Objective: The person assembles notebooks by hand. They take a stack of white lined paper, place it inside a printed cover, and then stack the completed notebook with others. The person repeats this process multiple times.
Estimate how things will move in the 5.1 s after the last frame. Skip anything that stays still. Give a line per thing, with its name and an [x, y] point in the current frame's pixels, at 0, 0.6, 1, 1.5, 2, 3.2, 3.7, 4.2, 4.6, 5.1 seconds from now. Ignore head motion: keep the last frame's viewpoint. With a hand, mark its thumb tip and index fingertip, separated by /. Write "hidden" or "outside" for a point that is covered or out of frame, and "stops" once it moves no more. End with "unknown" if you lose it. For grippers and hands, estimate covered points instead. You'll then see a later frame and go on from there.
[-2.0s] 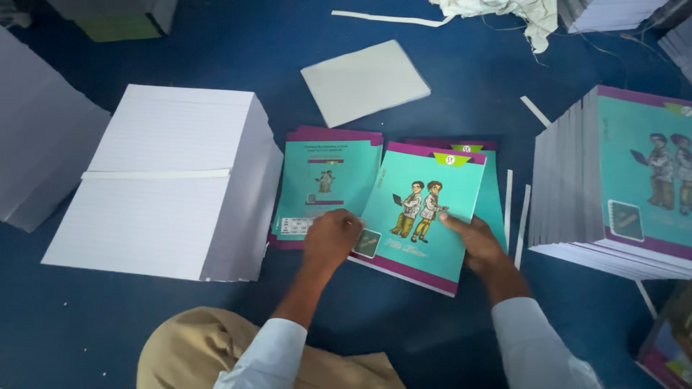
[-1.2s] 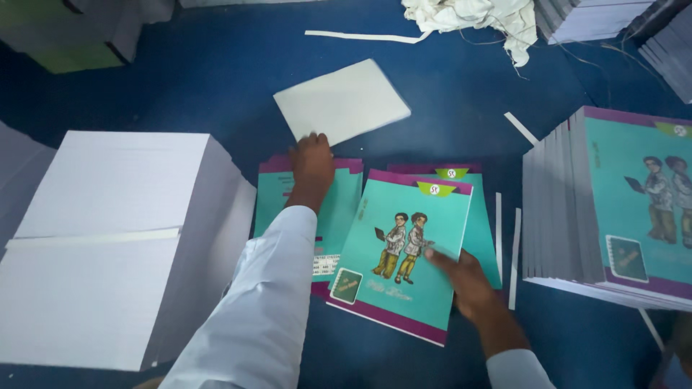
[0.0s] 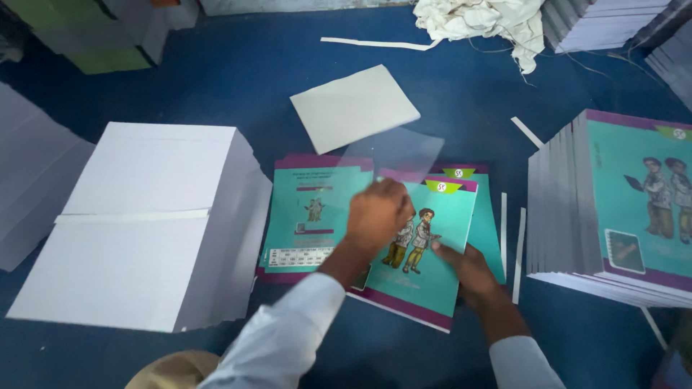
teal and purple notebook: [415, 246] [409, 239] [411, 242] [412, 242] [412, 242] [415, 237] [416, 227] [425, 200] [423, 200] [415, 198]
clear plastic sheet: [387, 173] [411, 235] [410, 239] [412, 240] [412, 240] [415, 237] hidden hidden hidden hidden
left hand: [406, 198]/[400, 197] [466, 319]/[445, 302] [381, 253]/[349, 230] [384, 252]/[356, 230] [384, 255]/[357, 235] [385, 255]/[358, 233] [374, 237]/[377, 219] [377, 220]/[371, 196] [365, 216]/[358, 195] [365, 217]/[351, 199]
right hand: [433, 244]/[439, 241] [438, 240]/[436, 236] [433, 240]/[440, 236] [433, 240]/[443, 237] [434, 241]/[443, 238] [436, 240]/[440, 227] [441, 234]/[439, 211] [445, 220]/[450, 192] [435, 214]/[441, 200] [426, 219]/[439, 201]

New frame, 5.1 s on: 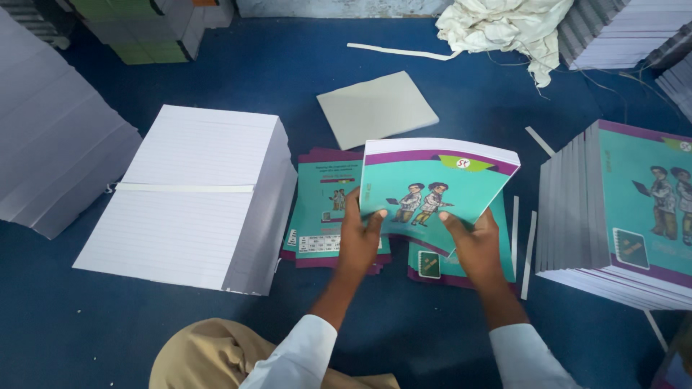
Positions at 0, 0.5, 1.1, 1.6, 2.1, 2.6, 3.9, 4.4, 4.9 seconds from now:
teal and purple notebook: [432, 194] [434, 196] [434, 200] [434, 199] [432, 200] [429, 194] [559, 172] [667, 180] [658, 189]
left hand: [384, 210]/[371, 192] [387, 211]/[371, 193] [383, 212]/[373, 193] [383, 212]/[373, 199] [381, 215]/[367, 194] [380, 211]/[371, 198] [507, 169]/[503, 166] [612, 174]/[596, 175] [612, 182]/[583, 181]
right hand: [442, 215]/[455, 199] [449, 216]/[460, 198] [452, 217]/[464, 199] [448, 218]/[465, 198] [442, 219]/[462, 197] [443, 216]/[458, 195] [600, 177]/[597, 168] outside outside

